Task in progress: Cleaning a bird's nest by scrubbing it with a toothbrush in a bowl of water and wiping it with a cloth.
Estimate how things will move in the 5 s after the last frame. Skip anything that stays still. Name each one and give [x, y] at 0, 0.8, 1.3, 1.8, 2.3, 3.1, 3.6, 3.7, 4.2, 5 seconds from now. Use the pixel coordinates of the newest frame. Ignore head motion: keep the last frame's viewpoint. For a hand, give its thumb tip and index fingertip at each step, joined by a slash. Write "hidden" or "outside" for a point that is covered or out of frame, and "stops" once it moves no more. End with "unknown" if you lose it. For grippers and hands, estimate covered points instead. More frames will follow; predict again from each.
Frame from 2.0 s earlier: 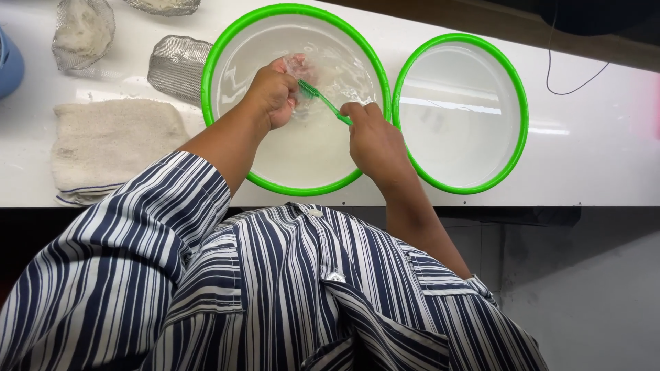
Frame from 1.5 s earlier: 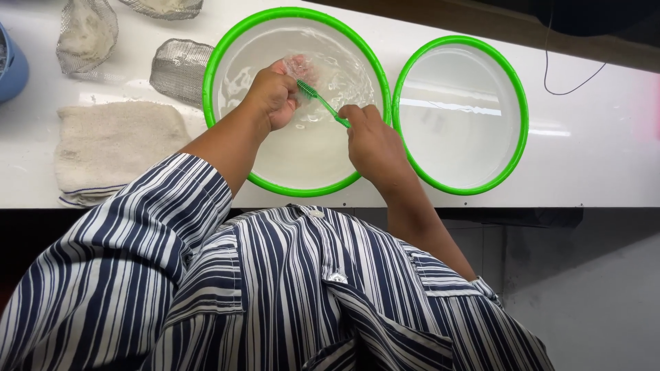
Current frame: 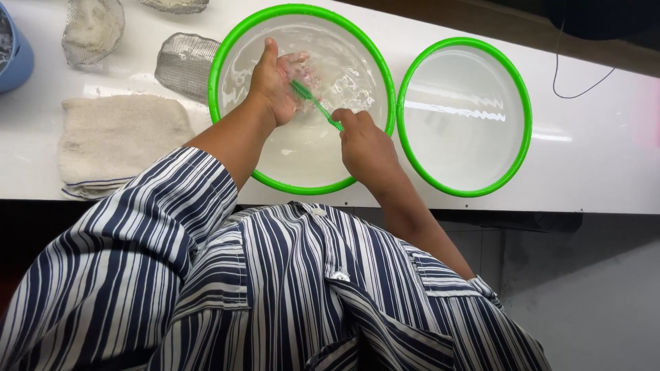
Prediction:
green toothbrush: [321, 108] [335, 87] [331, 93] [365, 60] [334, 47] [344, 102] [344, 103] [338, 114] [345, 106] [334, 89]
white translucent bird's nest: [300, 74] [302, 74] [303, 77] [304, 80] [316, 98] [302, 87] [305, 86] [305, 83] [307, 94] [305, 89]
left hand: [266, 40]/[309, 54] [275, 38]/[284, 59] [276, 40]/[301, 55] [289, 49]/[313, 58] [315, 97]/[324, 75] [305, 87]/[308, 65] [306, 87]/[309, 67] [301, 86]/[310, 67] [308, 93]/[316, 74] [308, 91]/[309, 74]
right hand: [347, 135]/[336, 120] [359, 125]/[349, 104] [356, 125]/[346, 105] [359, 94]/[371, 67] [345, 84]/[337, 83] [370, 128]/[357, 108] [370, 129]/[357, 113] [366, 136]/[350, 124] [371, 128]/[354, 113] [358, 116]/[344, 97]

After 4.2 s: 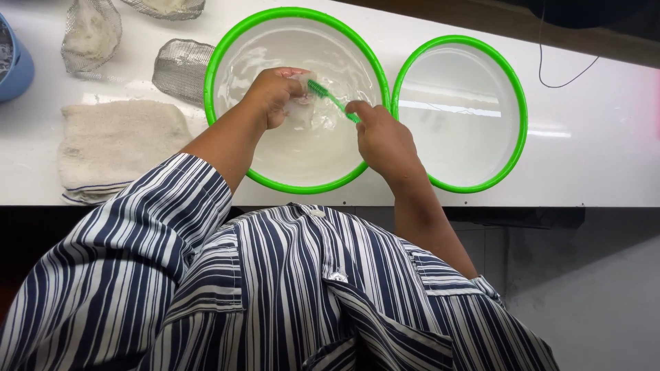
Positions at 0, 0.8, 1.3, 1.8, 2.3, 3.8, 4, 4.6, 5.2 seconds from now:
green toothbrush: [339, 105] [329, 89] [334, 68] [327, 50] [330, 50] [327, 103] [326, 103] [343, 70] [337, 86]
left hand: [303, 94]/[310, 75] [303, 92]/[304, 76] [300, 82]/[306, 69] [307, 85]/[319, 75] [310, 85]/[320, 78] [301, 88]/[293, 74] [302, 87]/[295, 73] [302, 88]/[301, 75] [301, 73]/[296, 65]
right hand: [366, 126]/[349, 112] [353, 114]/[339, 96] [342, 98]/[342, 74] [317, 87]/[328, 82] [323, 83]/[327, 85] [352, 127]/[338, 112] [352, 127]/[337, 113] [362, 108]/[354, 84] [361, 120]/[351, 98]

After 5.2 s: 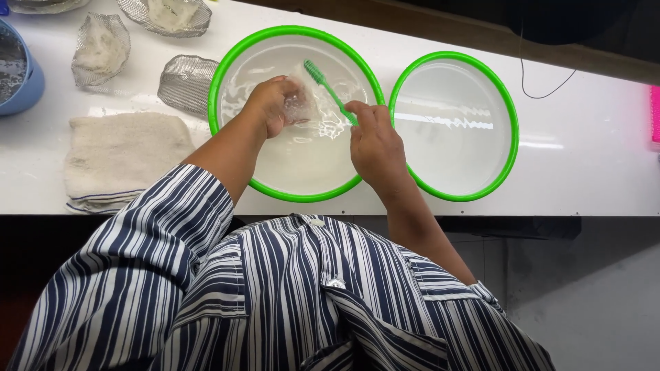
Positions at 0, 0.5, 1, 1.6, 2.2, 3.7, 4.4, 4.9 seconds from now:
green toothbrush: [335, 98] [330, 113] [325, 111] [321, 111] [329, 83] [333, 83] [327, 92] [327, 109]
white translucent bird's nest: [299, 100] [302, 87] [300, 98] [294, 98] [298, 96] [296, 94] [291, 87] [288, 87]
left hand: [301, 86]/[295, 79] [302, 100]/[305, 81] [304, 104]/[303, 85] [300, 102]/[295, 84] [293, 100]/[287, 81] [292, 94]/[292, 77] [282, 65]/[287, 64] [287, 101]/[281, 61]
right hand: [359, 130]/[349, 109] [357, 133]/[343, 119] [355, 131]/[340, 117] [351, 130]/[334, 117] [350, 116]/[341, 97] [355, 115]/[345, 93] [350, 129]/[339, 104] [351, 134]/[339, 118]

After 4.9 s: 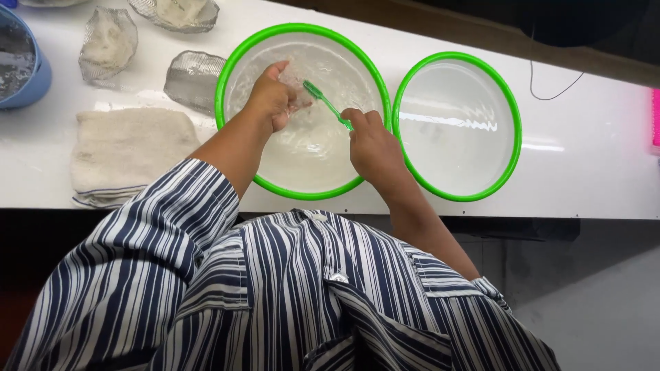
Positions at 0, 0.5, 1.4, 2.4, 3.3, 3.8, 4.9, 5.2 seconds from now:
green toothbrush: [334, 110] [313, 78] [316, 72] [308, 75] [313, 70] [342, 64] [519, 153] [524, 149]
white translucent bird's nest: [294, 88] [297, 84] [302, 84] [298, 85] [300, 81] [303, 88] [385, 71] [441, 119]
left hand: [293, 102]/[288, 62] [308, 101]/[288, 65] [311, 99]/[295, 63] [312, 102]/[297, 63] [310, 100]/[295, 62] [310, 103]/[295, 65] [386, 83]/[393, 56] [440, 104]/[434, 100]
right hand: [357, 135]/[345, 119] [317, 102]/[317, 97] [325, 100]/[319, 103] [317, 104]/[318, 103] [318, 103]/[317, 102] [340, 95]/[334, 86] [526, 189]/[537, 169] [529, 186]/[533, 165]

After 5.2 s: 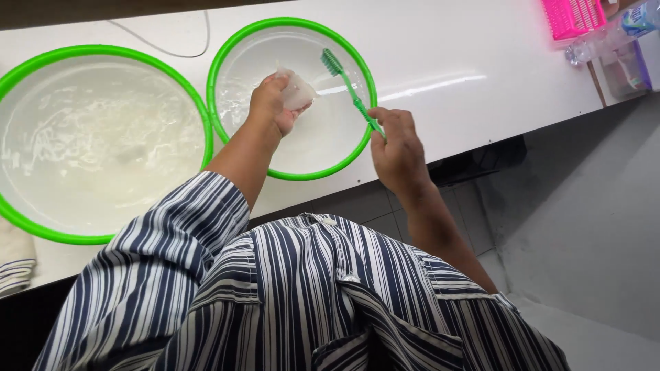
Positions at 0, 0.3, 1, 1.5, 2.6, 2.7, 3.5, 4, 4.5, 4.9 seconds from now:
green toothbrush: [355, 98] [332, 91] [330, 110] [321, 109] [317, 95] [315, 92] [335, 100] [330, 110] [326, 105] [324, 87]
white translucent bird's nest: [295, 91] [299, 92] [285, 89] [282, 88] [294, 94] [294, 95] [284, 84] [281, 80] [277, 71] [282, 84]
left hand: [282, 76]/[282, 73] [293, 83]/[288, 70] [276, 81]/[275, 68] [251, 67]/[278, 68] [286, 96]/[280, 76] [287, 99]/[278, 79] [281, 91]/[280, 62] [276, 95]/[278, 58] [269, 88]/[279, 53] [274, 88]/[277, 64]
right hand: [378, 135]/[371, 112] [357, 121]/[348, 102] [358, 133]/[346, 117] [353, 133]/[340, 117] [344, 121]/[334, 103] [343, 118]/[332, 101] [364, 128]/[353, 111] [357, 131]/[347, 117] [356, 130]/[344, 116] [352, 120]/[342, 101]

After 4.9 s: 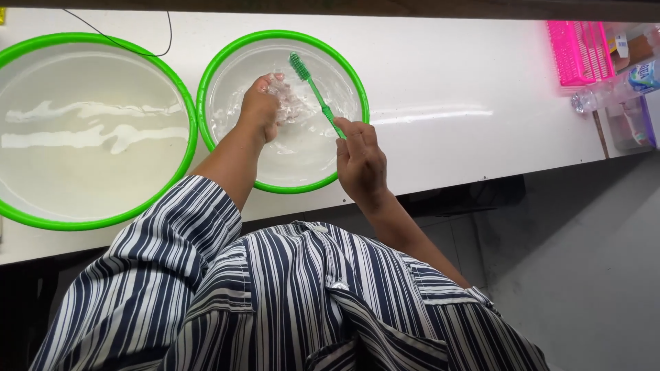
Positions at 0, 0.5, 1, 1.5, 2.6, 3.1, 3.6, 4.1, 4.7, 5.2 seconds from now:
green toothbrush: [323, 104] [330, 115] [364, 145] [370, 155] [332, 193] [332, 193] [332, 193] [332, 193] [332, 193] hidden
white translucent bird's nest: [283, 96] [278, 92] [274, 74] [165, 53] hidden hidden hidden hidden hidden hidden
cream cloth with dark stripes: outside outside outside outside outside outside outside [2, 189] outside [31, 132]
left hand: [274, 99]/[280, 75] [273, 91]/[280, 75] [256, 79]/[291, 72] [163, 53]/[173, 23] outside outside [29, 231]/[30, 224] [19, 187]/[33, 184] outside [153, 129]/[145, 113]
right hand: [345, 140]/[336, 120] [353, 148]/[344, 130] [386, 170]/[379, 154] [370, 184]/[377, 169] [55, 199]/[66, 168] [41, 169]/[49, 153] [20, 188]/[23, 177] [46, 177]/[49, 172] outside [55, 78]/[54, 47]

